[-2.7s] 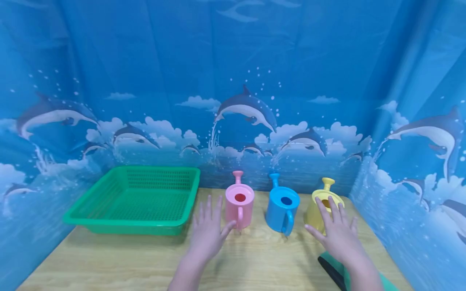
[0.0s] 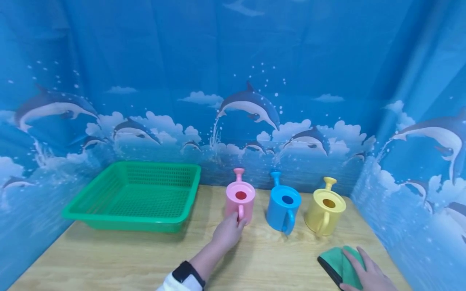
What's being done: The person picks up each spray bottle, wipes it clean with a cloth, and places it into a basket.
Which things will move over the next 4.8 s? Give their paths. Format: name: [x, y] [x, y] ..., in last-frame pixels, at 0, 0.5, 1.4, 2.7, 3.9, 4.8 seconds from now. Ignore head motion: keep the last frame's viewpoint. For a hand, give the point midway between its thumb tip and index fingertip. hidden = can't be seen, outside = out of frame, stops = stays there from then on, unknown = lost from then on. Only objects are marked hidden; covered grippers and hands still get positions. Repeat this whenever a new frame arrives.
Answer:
pink watering can: [240, 203] [240, 203] [239, 203] [236, 203] [235, 206] [233, 212]
green cloth with black edge: [341, 267] [340, 266] [340, 265] [342, 264] [333, 251] [315, 239]
left hand: [243, 222] [243, 222] [241, 217] [229, 203] [226, 197] [219, 204]

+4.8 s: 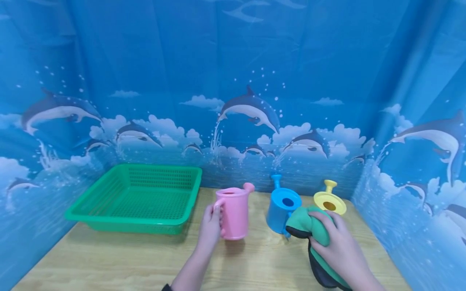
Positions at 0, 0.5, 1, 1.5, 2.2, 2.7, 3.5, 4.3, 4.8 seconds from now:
pink watering can: [234, 213] [243, 219] [246, 220] [247, 220] [248, 221] [245, 218] stops
green cloth with black edge: [315, 238] [300, 233] [285, 231] [274, 229] [274, 232] [269, 234] [271, 244] [270, 225] [270, 236]
left hand: [220, 205] [226, 212] [229, 212] [235, 217] stops
right hand: [310, 227] [295, 224] [280, 223] [274, 223] [270, 223] [264, 225] [261, 240] [262, 220] [262, 230]

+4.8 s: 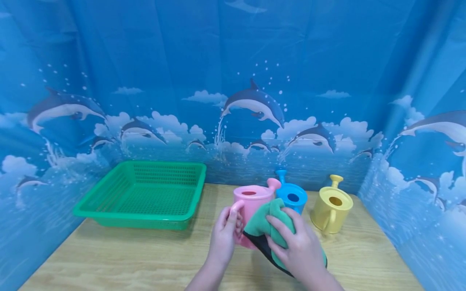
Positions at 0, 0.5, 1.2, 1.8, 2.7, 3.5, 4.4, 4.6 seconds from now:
green cloth with black edge: [275, 233] [276, 244] [276, 221] [276, 236] [276, 233] [277, 236] [277, 241] [278, 235]
left hand: [239, 212] [237, 211] [240, 213] [237, 212] [236, 211] [227, 210] [218, 213] [219, 214]
right hand: [267, 227] [266, 240] [269, 215] [268, 230] [268, 224] [271, 223] [269, 227] [270, 218]

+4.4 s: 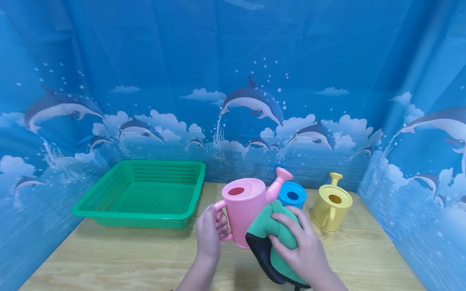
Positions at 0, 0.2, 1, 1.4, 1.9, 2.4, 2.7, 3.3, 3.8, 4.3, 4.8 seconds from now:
green cloth with black edge: [277, 240] [277, 233] [280, 239] [278, 249] [282, 241] [281, 238] [278, 246] [284, 246] [287, 233] [291, 227] [287, 245]
right hand: [268, 226] [269, 217] [274, 224] [272, 234] [274, 214] [276, 214] [270, 225] [276, 223] [282, 206] [288, 200] [279, 220]

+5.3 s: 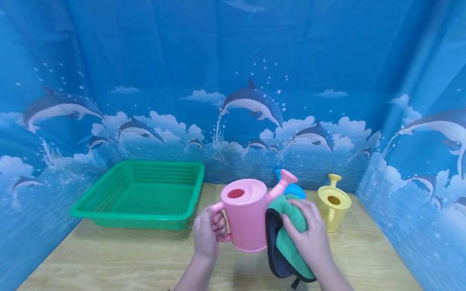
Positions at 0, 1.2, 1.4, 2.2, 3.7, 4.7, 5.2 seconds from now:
pink watering can: [247, 214] [245, 213] [246, 213] [242, 210] [255, 217] [253, 207] [255, 211]
green cloth with black edge: [289, 236] [283, 244] [286, 235] [285, 241] [297, 233] [307, 232] [320, 232]
left hand: [214, 215] [212, 214] [215, 218] [210, 216] [228, 221] [235, 218] [241, 228]
right hand: [285, 208] [279, 217] [282, 207] [278, 214] [298, 205] [310, 202] [324, 200]

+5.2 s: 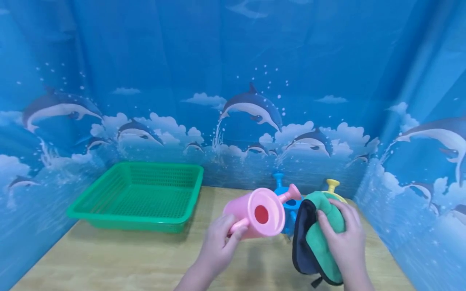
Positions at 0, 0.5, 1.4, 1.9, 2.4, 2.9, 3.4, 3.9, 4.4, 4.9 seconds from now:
pink watering can: [254, 214] [253, 221] [253, 229] [248, 224] [246, 224] [259, 243] [246, 226] [248, 227] [253, 236] [243, 224]
green cloth with black edge: [318, 237] [331, 232] [299, 228] [294, 234] [288, 233] [267, 222] [284, 230] [285, 231] [266, 219] [282, 229]
left hand: [240, 231] [243, 243] [252, 258] [252, 254] [254, 254] [258, 256] [252, 252] [255, 254] [258, 258] [251, 252]
right hand: [323, 205] [328, 200] [277, 203] [269, 214] [261, 214] [246, 202] [259, 209] [261, 209] [247, 198] [257, 210]

